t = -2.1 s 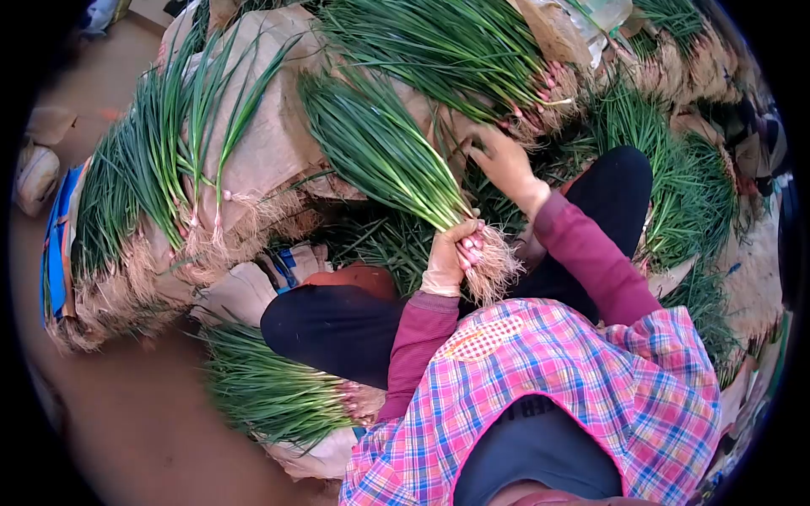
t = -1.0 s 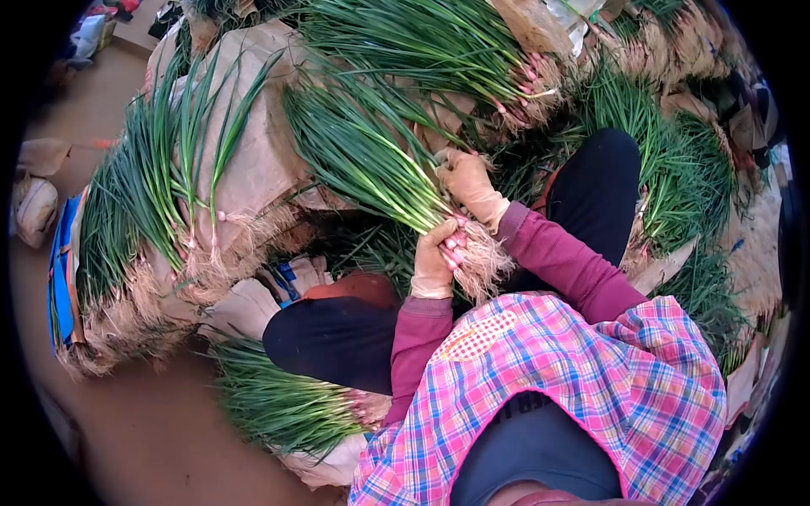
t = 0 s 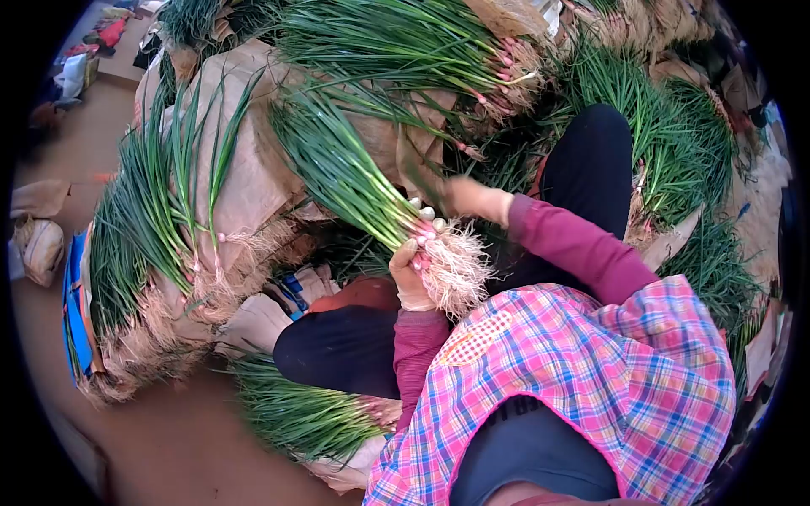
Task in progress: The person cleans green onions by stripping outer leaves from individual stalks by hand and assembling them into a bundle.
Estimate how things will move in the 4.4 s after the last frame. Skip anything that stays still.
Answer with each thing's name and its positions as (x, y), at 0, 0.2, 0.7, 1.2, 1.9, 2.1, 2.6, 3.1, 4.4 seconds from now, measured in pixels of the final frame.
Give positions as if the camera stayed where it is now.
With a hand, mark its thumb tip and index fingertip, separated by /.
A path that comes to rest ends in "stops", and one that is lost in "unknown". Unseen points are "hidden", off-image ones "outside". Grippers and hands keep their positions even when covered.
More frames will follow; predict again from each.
single green onion: (411, 121) (411, 123) (396, 156) hidden hidden hidden hidden hidden hidden
single green onion: hidden hidden hidden (431, 88) (391, 152) (391, 153) hidden hidden hidden
single green onion: hidden hidden hidden hidden (442, 115) (442, 115) (392, 161) (378, 160) hidden
left hand: (411, 241)/(417, 200) (420, 236)/(423, 196) (440, 224)/(439, 196) (421, 228)/(428, 187) (422, 230)/(428, 192) (412, 233)/(421, 193) (420, 232)/(432, 198) (394, 242)/(399, 203) (432, 224)/(434, 192)
right hand: (454, 211)/(455, 206) (457, 133)/(462, 126) (429, 179)/(432, 184) (455, 114)/(464, 113) (442, 142)/(445, 138) (484, 186)/(483, 179) (428, 192)/(427, 183) (429, 216)/(421, 226) (454, 144)/(455, 147)

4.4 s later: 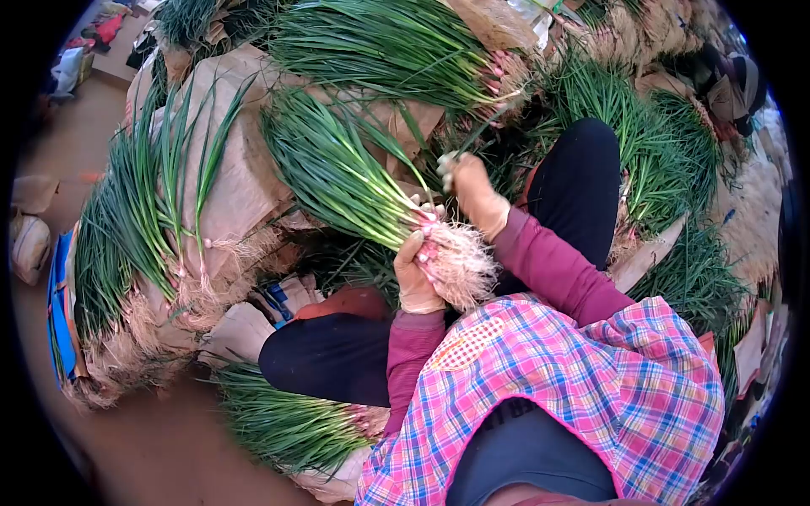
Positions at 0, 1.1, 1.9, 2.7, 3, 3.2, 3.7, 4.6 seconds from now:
bundle of green onions: (372, 205) (358, 214) (341, 226) (363, 220) (373, 209) (368, 213) (332, 222) (372, 212)
single green onion: hidden (405, 107) (335, 163) (371, 168) (382, 163) (376, 167) hidden hidden
single green onion: hidden hidden hidden (386, 154) (390, 150) (396, 141) (325, 165) hidden
left hand: (420, 232)/(421, 201) (398, 246)/(402, 200) (369, 263)/(372, 223) (407, 244)/(415, 206) (427, 239)/(430, 217) (418, 241)/(423, 210) (349, 255)/(369, 217) (418, 240)/(428, 209)
right hand: (442, 154)/(443, 157) (439, 155)/(440, 165) (434, 213)/(433, 204) (423, 164)/(426, 164) (402, 169)/(407, 157) (416, 155)/(419, 154) (459, 282)/(458, 278) (424, 176)/(425, 176)

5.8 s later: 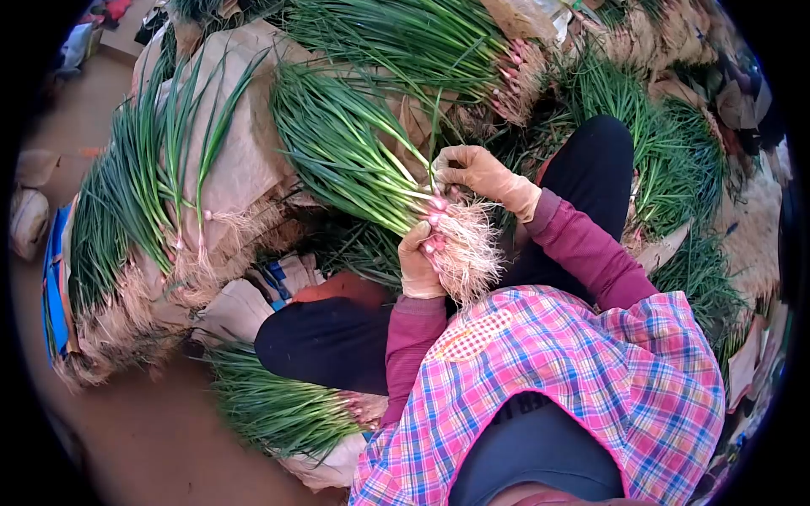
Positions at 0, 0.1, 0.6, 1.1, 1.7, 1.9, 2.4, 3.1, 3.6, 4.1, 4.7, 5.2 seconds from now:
bundle of green onions: (380, 190) (380, 189) (380, 187) (382, 183) (373, 186) (358, 190) (378, 182) (376, 193) (372, 187) (376, 188) (378, 178) (384, 183)
single green onion: hidden hidden hidden hidden hidden hidden (432, 102) (389, 139) hidden hidden hidden hidden
single green onion: hidden hidden hidden hidden hidden hidden hidden hidden (462, 46) outside hidden hidden
single green onion: hidden hidden hidden hidden hidden hidden hidden hidden hidden hidden (464, 48) (415, 111)
left hand: (427, 223)/(438, 189) (422, 224)/(437, 190) (420, 224)/(434, 187) (429, 221)/(439, 188) (393, 235)/(405, 192) (384, 239)/(392, 190) (425, 218)/(436, 182) (405, 233)/(419, 191) (407, 228)/(419, 185) (407, 229)/(423, 187) (410, 222)/(427, 181) (436, 219)/(442, 193)
right hand: (437, 173)/(442, 175) (438, 176)/(440, 176) (464, 121)/(461, 131) (423, 137)/(420, 138) (457, 197)/(443, 193) (484, 190)/(483, 182) (454, 146)/(456, 148) (446, 141)/(444, 147) (494, 65)/(495, 53) (608, 50)/(600, 24) (485, 74)/(497, 67) (428, 141)/(425, 144)

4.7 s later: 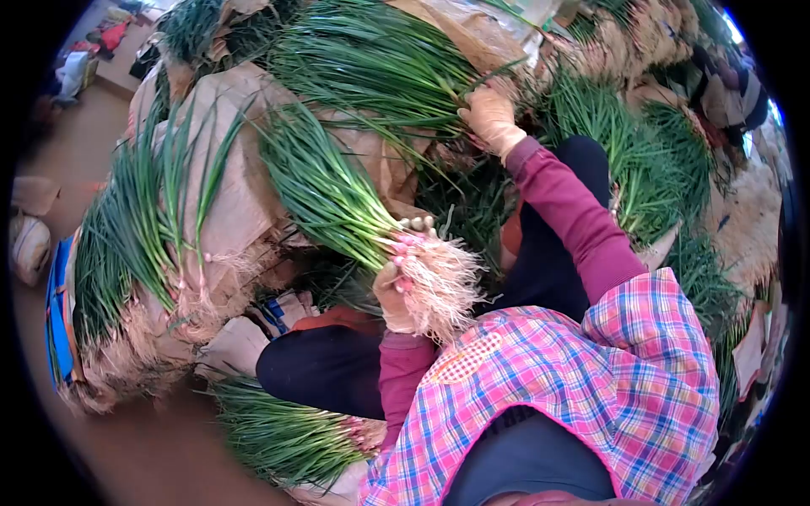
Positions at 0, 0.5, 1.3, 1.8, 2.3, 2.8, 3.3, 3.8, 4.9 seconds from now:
bundle of green onions: (361, 221) (368, 224) (362, 231) (366, 232) (363, 234) (356, 236) (342, 242) (368, 223) (367, 226)
single green onion: (437, 86) (393, 154) hidden hidden hidden hidden hidden hidden hidden
single green onion: hidden hidden (442, 84) (388, 186) (391, 178) (380, 190) (345, 190) hidden hidden
single green onion: hidden hidden hidden hidden hidden hidden hidden (381, 144) (389, 167)
left hand: (392, 261)/(407, 221) (417, 255)/(423, 230) (386, 271)/(404, 226) (404, 263)/(422, 227) (400, 263)/(411, 232) (364, 275)/(377, 236) (370, 271)/(375, 229) (402, 264)/(417, 236) (403, 265)/(418, 233)
right hand: (458, 110)/(469, 102) (407, 182)/(405, 184) (472, 106)/(473, 96) (422, 180)/(421, 183) (406, 180)/(406, 187) (403, 219)/(385, 208) (454, 266)/(447, 254) (408, 184)/(412, 181) (418, 186)/(417, 191)

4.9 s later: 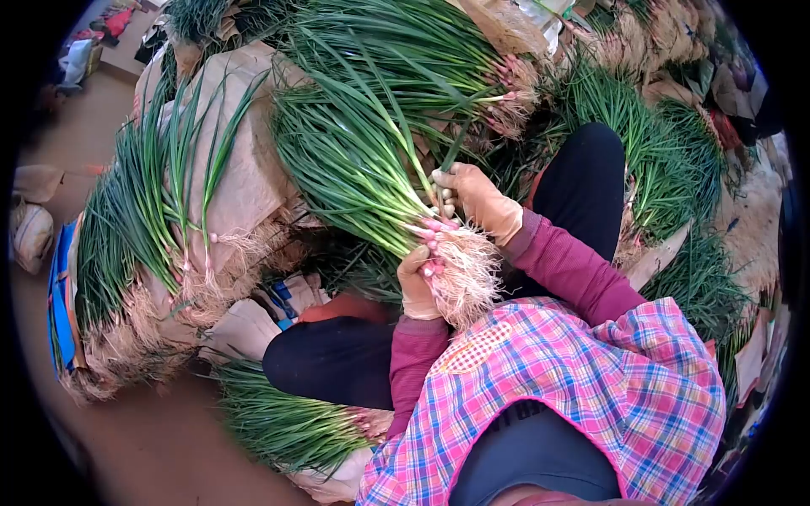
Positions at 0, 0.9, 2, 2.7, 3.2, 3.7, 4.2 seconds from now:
bundle of green onions: (383, 206) (300, 372) outside (412, 464) (370, 420) (352, 402) (339, 400)
left hand: (421, 248)/(437, 215) (328, 488)/(347, 410) unknown
right hand: (437, 167)/(436, 172) (423, 226)/(421, 212) (272, 123)/(263, 116) (323, 106)/(323, 114) (423, 156)/(426, 152) (393, 127)/(381, 111) (396, 150)/(389, 141)

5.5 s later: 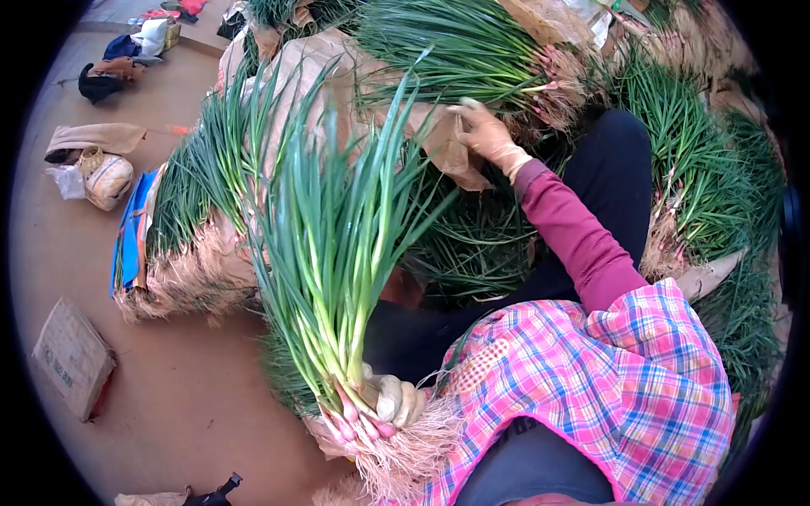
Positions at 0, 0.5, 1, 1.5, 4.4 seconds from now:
bundle of green onions: (335, 310) (332, 310) (337, 312) (348, 314) (246, 445)
left hand: (334, 415)/(370, 369) (336, 410)/(372, 364) (334, 413)/(368, 365) (340, 409)/(371, 360) (257, 453)/(249, 436)
right hand: (461, 127)/(454, 108) (420, 127)/(417, 125) (404, 141)/(403, 138) (441, 91)/(440, 85) (255, 423)/(240, 421)

